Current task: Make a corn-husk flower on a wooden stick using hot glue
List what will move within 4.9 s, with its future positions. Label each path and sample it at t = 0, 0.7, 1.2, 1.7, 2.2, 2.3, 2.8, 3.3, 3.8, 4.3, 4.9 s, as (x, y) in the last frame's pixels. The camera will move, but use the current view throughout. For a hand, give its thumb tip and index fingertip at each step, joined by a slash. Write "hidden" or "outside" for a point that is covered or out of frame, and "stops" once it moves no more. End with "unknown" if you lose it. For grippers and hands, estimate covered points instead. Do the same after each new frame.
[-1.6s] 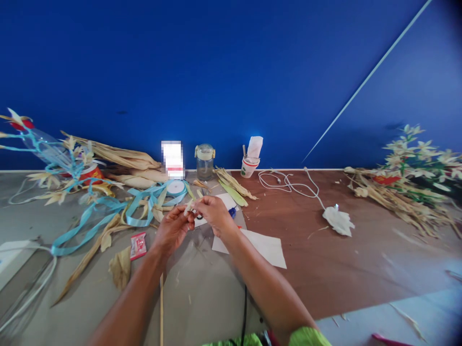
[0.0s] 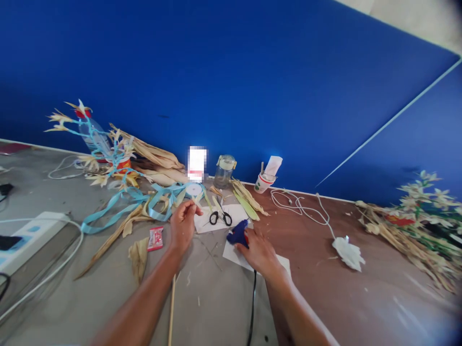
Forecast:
blue hot glue gun: (239, 234) (243, 231) (230, 222) (223, 223) (221, 223) (221, 223) (221, 223) (222, 222) (219, 224) (230, 219) (232, 221)
right hand: (240, 244)/(244, 233) (246, 242)/(246, 239) (220, 238)/(218, 227) (214, 235)/(217, 234) (212, 234)/(216, 236) (212, 234)/(217, 237) (213, 234)/(217, 236) (213, 233)/(217, 233) (211, 236)/(215, 238) (226, 228)/(230, 222) (231, 223)/(232, 213)

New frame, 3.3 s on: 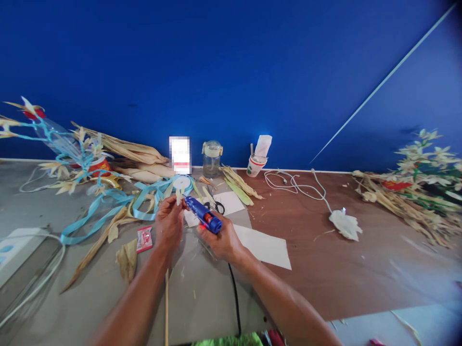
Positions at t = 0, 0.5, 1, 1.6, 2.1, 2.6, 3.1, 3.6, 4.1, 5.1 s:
small corn-husk flower: (178, 196) (177, 195) (177, 195) (181, 196) (197, 201) (197, 202) (198, 203) (198, 202) (198, 202) (178, 198)
blue hot glue gun: (204, 215) (202, 218) (217, 209) (220, 212) (226, 209) stops
black-handled scissors: (214, 204) (214, 204) (214, 204) (214, 204) (214, 204) (214, 204) (214, 204) (214, 204) (214, 204) (201, 209)
left hand: (184, 200)/(180, 197) (180, 200)/(177, 196) (181, 199)/(179, 196) (185, 201)/(182, 200) (198, 207)/(197, 205) (198, 207)/(196, 205) (198, 207)/(196, 205) (198, 208)/(195, 205) (198, 208)/(197, 208) (184, 201)/(182, 201)
right hand: (199, 227)/(204, 227) (197, 231)/(202, 232) (216, 219)/(220, 212) (220, 213)/(221, 203) (204, 222)/(198, 202) (205, 221)/(198, 204) (204, 222)/(198, 207) (203, 221)/(197, 207) (208, 216)/(204, 207) (208, 204)/(207, 204)

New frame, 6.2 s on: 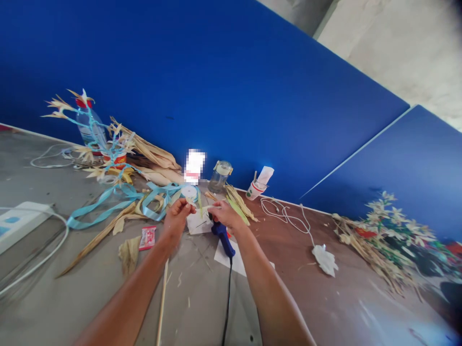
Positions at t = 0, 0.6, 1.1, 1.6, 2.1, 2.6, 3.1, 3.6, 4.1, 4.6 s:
small corn-husk flower: (190, 201) (195, 203) (200, 205) (202, 208) (197, 206) (202, 209) stops
black-handled scissors: (214, 212) (211, 213) (213, 211) (211, 217) (229, 221) (224, 225) (222, 227) (222, 228) stops
left hand: (192, 203)/(191, 204) (198, 207)/(194, 207) (203, 210)/(200, 210) (204, 212)/(203, 212) (197, 210)/(198, 209) stops
right hand: (208, 209)/(211, 206) (220, 215)/(224, 216) (211, 215)/(211, 212) (203, 223)/(204, 212) (228, 221)/(219, 218) (224, 229)/(216, 230) (222, 231)/(215, 232) (223, 234)/(216, 234) (223, 236)/(218, 236) (225, 238)/(219, 237)

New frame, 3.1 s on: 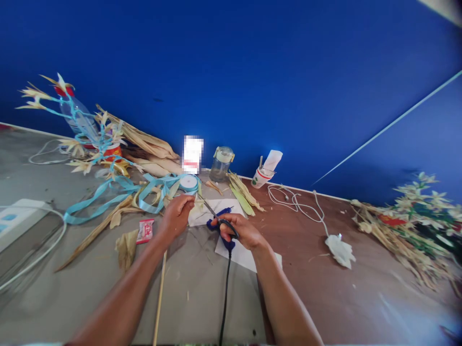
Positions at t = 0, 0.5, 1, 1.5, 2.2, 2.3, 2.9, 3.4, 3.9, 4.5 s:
black-handled scissors: (219, 220) (219, 222) (220, 224) (221, 224) (222, 226) (222, 226) (227, 220) (232, 231) (232, 233) (231, 234)
right hand: (218, 225)/(212, 225) (219, 229)/(213, 227) (220, 231)/(215, 229) (221, 233)/(216, 231) (222, 235)/(218, 233) (222, 235)/(218, 233) (226, 232)/(223, 229) (239, 242)/(227, 241) (240, 243)/(228, 243) (235, 245)/(228, 245)

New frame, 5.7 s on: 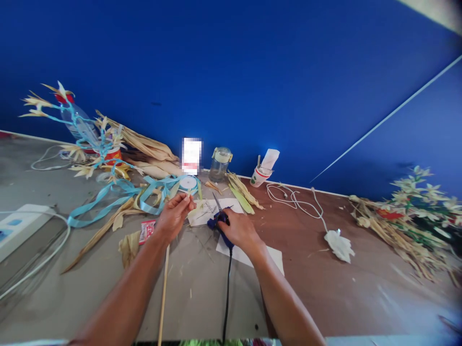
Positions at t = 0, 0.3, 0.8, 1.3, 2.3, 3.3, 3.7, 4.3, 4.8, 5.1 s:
small corn-husk flower: (191, 194) (189, 193) (195, 198) (192, 198) (169, 186) (171, 188) (171, 188) (189, 197) (198, 202) (197, 202)
black-handled scissors: (221, 213) (203, 222) (203, 229) stops
narrow pale green husk strip: (199, 188) (199, 188) (199, 188) (199, 188) (199, 188) (199, 188) (202, 182) (204, 208) (207, 203) (206, 203)
left hand: (192, 197)/(191, 200) (192, 198)/(190, 199) (197, 201)/(196, 201) (193, 199)/(192, 201) (174, 190)/(170, 190) (175, 192)/(174, 192) (176, 191)/(176, 194) (193, 199)/(193, 199) (203, 207)/(200, 205) (204, 210)/(200, 205)
right hand: (220, 221)/(222, 214) (204, 224)/(206, 224) (200, 199)/(199, 206) (200, 204)/(201, 208) (225, 192)/(219, 189) (203, 193)/(205, 196) (204, 190)/(204, 192) (210, 205)/(205, 208) (211, 203)/(206, 204) (211, 202)/(207, 203)

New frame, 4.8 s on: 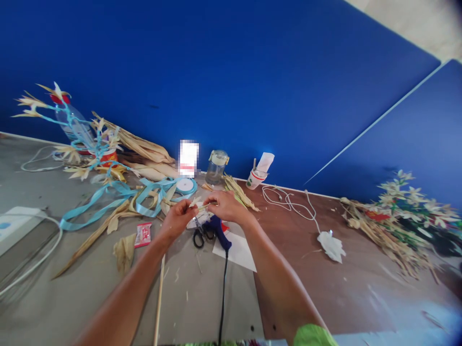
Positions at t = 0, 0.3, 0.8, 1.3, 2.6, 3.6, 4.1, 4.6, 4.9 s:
small corn-husk flower: (196, 204) (195, 204) (183, 199) (192, 204) (186, 202) (178, 197) (179, 197) (177, 195) (181, 197)
black-handled scissors: (201, 232) (201, 232) (201, 232) (201, 232) (201, 232) (200, 222) (210, 215) stops
narrow pale green husk strip: (204, 205) (204, 205) (202, 192) (210, 198) (202, 194) (194, 188) (196, 188) (195, 188) (198, 193)
left hand: (201, 209)/(197, 207) (201, 212)/(198, 208) (194, 203)/(189, 203) (196, 206)/(193, 206) (194, 202)/(190, 205) (188, 198)/(182, 204) (188, 197)/(183, 201) (186, 196)/(180, 205) (189, 198)/(185, 206)
right hand: (209, 206)/(203, 206) (208, 204)/(204, 205) (207, 191)/(210, 190) (201, 206)/(198, 206) (203, 216)/(201, 218) (203, 230)/(206, 218) (206, 222)/(205, 213) (201, 223)/(197, 218) (201, 220)/(202, 210)

